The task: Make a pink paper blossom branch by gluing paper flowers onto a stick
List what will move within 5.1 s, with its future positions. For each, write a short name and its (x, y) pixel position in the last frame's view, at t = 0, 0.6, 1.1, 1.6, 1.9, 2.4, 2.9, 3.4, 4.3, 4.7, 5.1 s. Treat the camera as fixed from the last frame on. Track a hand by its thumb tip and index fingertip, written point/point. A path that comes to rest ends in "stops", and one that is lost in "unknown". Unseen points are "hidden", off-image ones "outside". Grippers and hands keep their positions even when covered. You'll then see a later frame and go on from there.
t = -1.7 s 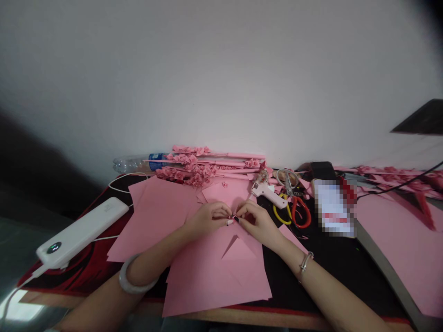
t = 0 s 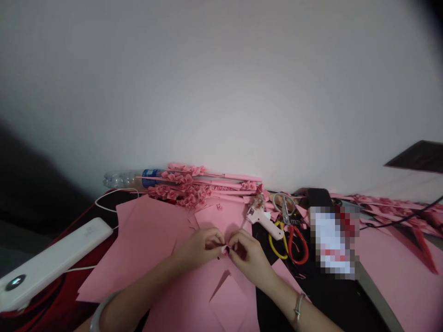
small pink paper flower: (225, 249) (226, 251) (227, 251) (227, 251) (227, 252) (226, 242) (225, 234) stops
left hand: (228, 252)/(222, 249) (228, 252)/(223, 251) (228, 252)/(223, 251) (228, 253)/(222, 250) (229, 253)/(222, 249) (226, 244)/(222, 240) (225, 236)/(222, 233) stops
right hand: (231, 249)/(231, 252) (234, 251)/(231, 252) (235, 251)/(231, 252) (233, 250)/(230, 252) (232, 250)/(232, 253) (232, 242)/(230, 245) (234, 234)/(230, 237) stops

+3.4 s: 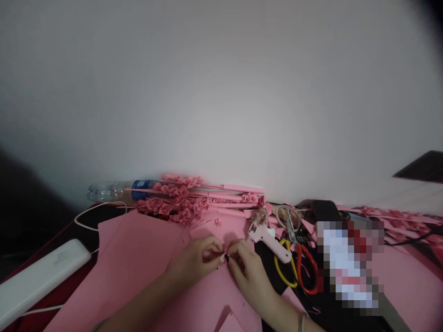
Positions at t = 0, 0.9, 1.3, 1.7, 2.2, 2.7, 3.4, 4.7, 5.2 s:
small pink paper flower: (224, 257) (223, 258) (223, 259) (223, 258) (223, 258) (223, 258) (223, 257) (203, 221) (196, 220)
left hand: (223, 260)/(220, 257) (223, 260)/(220, 256) (224, 260)/(220, 256) (223, 260)/(220, 256) (224, 259)/(221, 256) (223, 259)/(220, 256) (224, 259)/(220, 256) (199, 220)/(198, 218) (191, 216)/(190, 220)
right hand: (233, 257)/(229, 262) (233, 257)/(229, 261) (233, 257)/(229, 261) (233, 257)/(229, 261) (233, 257)/(229, 261) (233, 257)/(228, 260) (233, 258)/(228, 260) (234, 252)/(228, 252) (234, 254)/(228, 254)

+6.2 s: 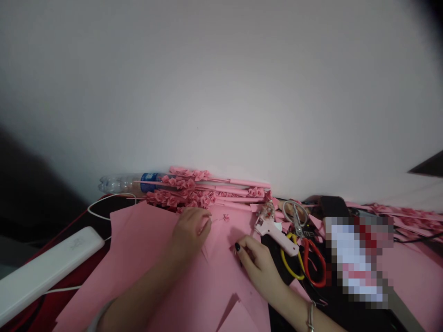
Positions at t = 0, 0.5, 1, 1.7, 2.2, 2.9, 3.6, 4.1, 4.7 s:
small pink paper flower: (203, 213) (203, 214) (199, 212) (194, 207) (194, 216) (195, 229) stops
stack of pink paper squares: (221, 238) (221, 238) (221, 238) (221, 238) (224, 236) (225, 238) (233, 252) (228, 257) (227, 261)
left hand: (207, 218)/(209, 219) (200, 218)/(204, 210) (212, 227)/(221, 229) (187, 210)/(195, 200) (212, 241)/(217, 231) (212, 250)/(212, 245) (223, 250)/(226, 251) (211, 232)/(217, 221) (216, 230)/(213, 237)
right hand: (240, 247)/(238, 256) (240, 248)/(241, 259) (239, 248)/(239, 260) (242, 247)/(239, 255) (240, 253)/(236, 237) (238, 252)/(240, 236) (243, 251)/(236, 242) (239, 255)/(235, 260) (235, 257)/(233, 262)

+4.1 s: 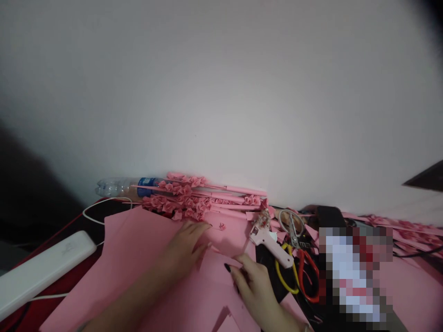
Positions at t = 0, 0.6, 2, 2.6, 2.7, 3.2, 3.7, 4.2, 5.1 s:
stack of pink paper squares: (219, 267) (216, 270) (223, 254) (213, 236) (214, 237) (218, 240) (222, 252) (223, 258) (220, 258)
folded pink paper square: (228, 324) (228, 324) (228, 324) (228, 324) outside (234, 263) (226, 258) (227, 266) (223, 263)
left hand: (204, 240)/(211, 229) (210, 238)/(207, 245) (220, 257)/(218, 273) (213, 235)/(205, 255) (213, 236)/(207, 253) (219, 243)/(221, 257) (226, 257)/(228, 273) (227, 263)/(228, 276) (226, 263)/(229, 259)
right hand: (232, 265)/(227, 270) (228, 267)/(226, 273) (240, 260)/(238, 236) outside/(222, 290) outside/(221, 299) (238, 259)/(238, 265) (241, 251)/(239, 229) (240, 253)/(225, 243) (227, 259)/(231, 265)

